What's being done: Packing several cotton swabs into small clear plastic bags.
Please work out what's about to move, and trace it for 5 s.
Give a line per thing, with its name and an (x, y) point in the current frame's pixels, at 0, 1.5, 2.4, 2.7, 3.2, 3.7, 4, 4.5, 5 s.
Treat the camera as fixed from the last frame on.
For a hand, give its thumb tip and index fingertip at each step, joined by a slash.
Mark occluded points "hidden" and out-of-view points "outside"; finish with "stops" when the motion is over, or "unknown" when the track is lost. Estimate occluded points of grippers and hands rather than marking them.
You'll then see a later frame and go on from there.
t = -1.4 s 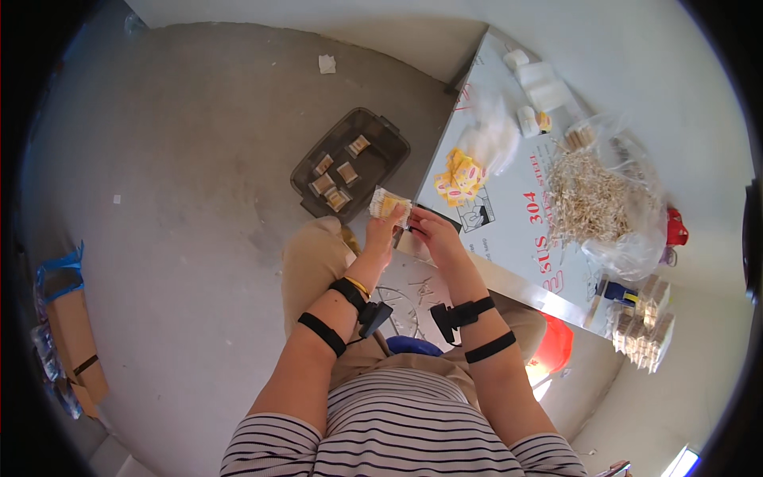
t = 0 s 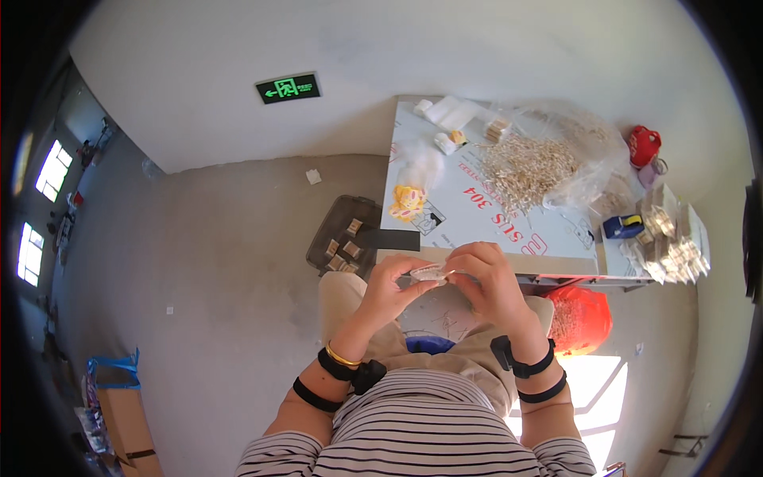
small clear bag of cotton swabs with yellow label: (429, 273) (456, 292) (456, 277) (455, 264) stops
left hand: (434, 286)/(432, 266) (455, 302)/(461, 284) (455, 274)/(455, 263) (455, 269)/(457, 257) (450, 268)/(452, 261) (449, 265)/(451, 258) (448, 257)/(447, 255) stops
right hand: (453, 277)/(451, 270) (472, 309)/(475, 299) (472, 268)/(469, 262) (477, 259)/(471, 257) (460, 262)/(460, 262) (460, 262)/(461, 262) (459, 260)/(460, 256) (465, 254)/(464, 252) (458, 253)/(462, 255)

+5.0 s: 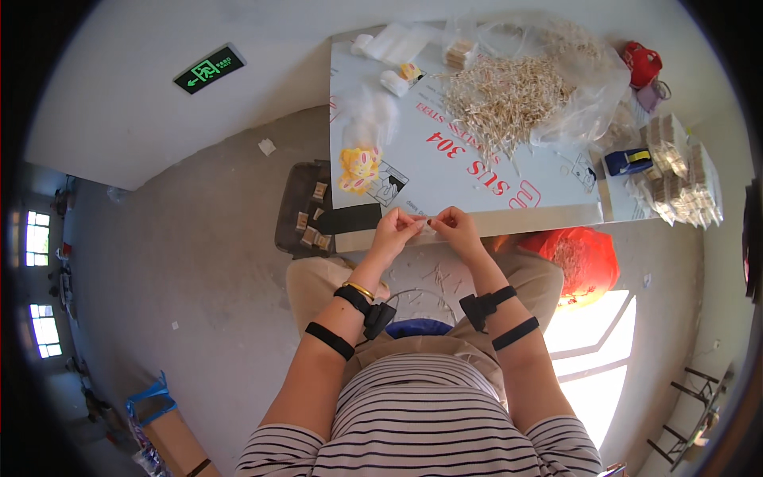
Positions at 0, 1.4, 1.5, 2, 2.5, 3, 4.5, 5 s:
small clear bag of cotton swabs with yellow label: (424, 230) (419, 242) (415, 246) (441, 319) (439, 385) (433, 399) (438, 409) (429, 394)
left hand: (420, 222)/(411, 224) (409, 228)/(420, 244) (412, 227)/(429, 248) (450, 348)/(465, 310) (459, 409)/(482, 376) (426, 425)/(452, 406) (440, 416)/(456, 424) (425, 406)/(430, 416)
right hand: (431, 221)/(435, 221) (424, 245)/(432, 244) (421, 253)/(431, 251) (442, 315)/(440, 296) (437, 360)/(434, 355) (439, 365)/(426, 357) (435, 374)/(420, 362) (441, 369)/(424, 351)

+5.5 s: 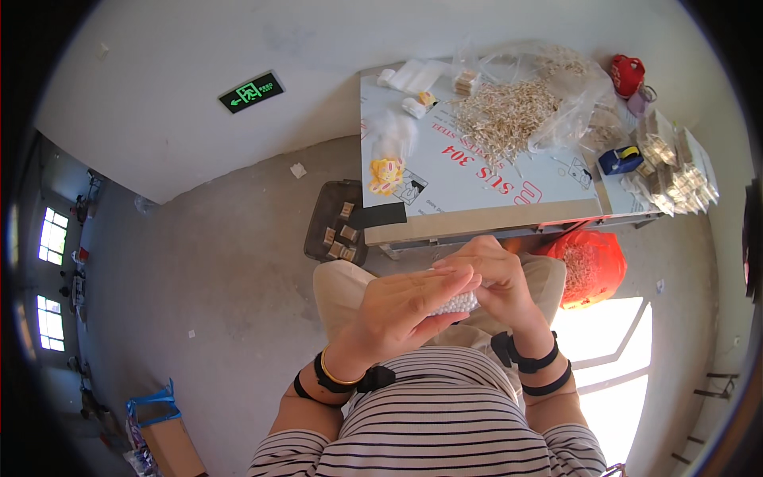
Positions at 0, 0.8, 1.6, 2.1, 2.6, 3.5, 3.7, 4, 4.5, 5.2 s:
small clear bag of cotton swabs with yellow label: (454, 302) (454, 294) (446, 306) (443, 306) (450, 263) (443, 258) (446, 267) (448, 293) (455, 277) (421, 265)
left hand: (462, 316)/(470, 271) (455, 307)/(446, 276) (464, 308)/(461, 259) (461, 307)/(455, 258) (453, 279)/(447, 247) (443, 273)/(436, 219) (447, 302)/(426, 217) (446, 346)/(425, 250) (453, 321)/(443, 244) (422, 276)/(417, 257)
right hand: (451, 291)/(442, 268) (460, 283)/(446, 260) (451, 296)/(443, 277) (451, 288)/(442, 273) (466, 259)/(473, 254) (456, 275)/(469, 246) (468, 306)/(452, 223) (461, 344)/(454, 247) (461, 295)/(453, 265) (461, 269)/(466, 264)

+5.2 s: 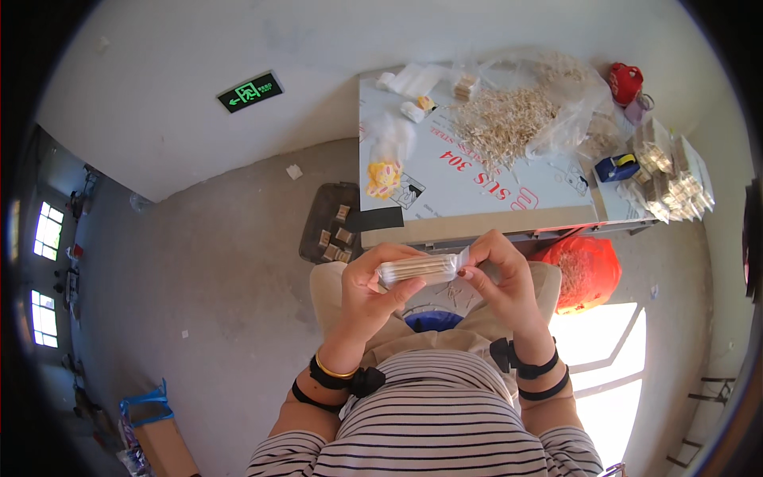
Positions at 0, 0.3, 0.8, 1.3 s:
small clear bag of cotton swabs with yellow label: (421, 270) (425, 284) (366, 269) (324, 233)
left hand: (422, 281)/(418, 261) (427, 297)/(421, 275) (354, 260)/(354, 255) (300, 258)/(302, 254)
right hand: (461, 274)/(466, 269) (451, 281)/(454, 270) (465, 268)/(455, 256) (456, 277)/(452, 269)

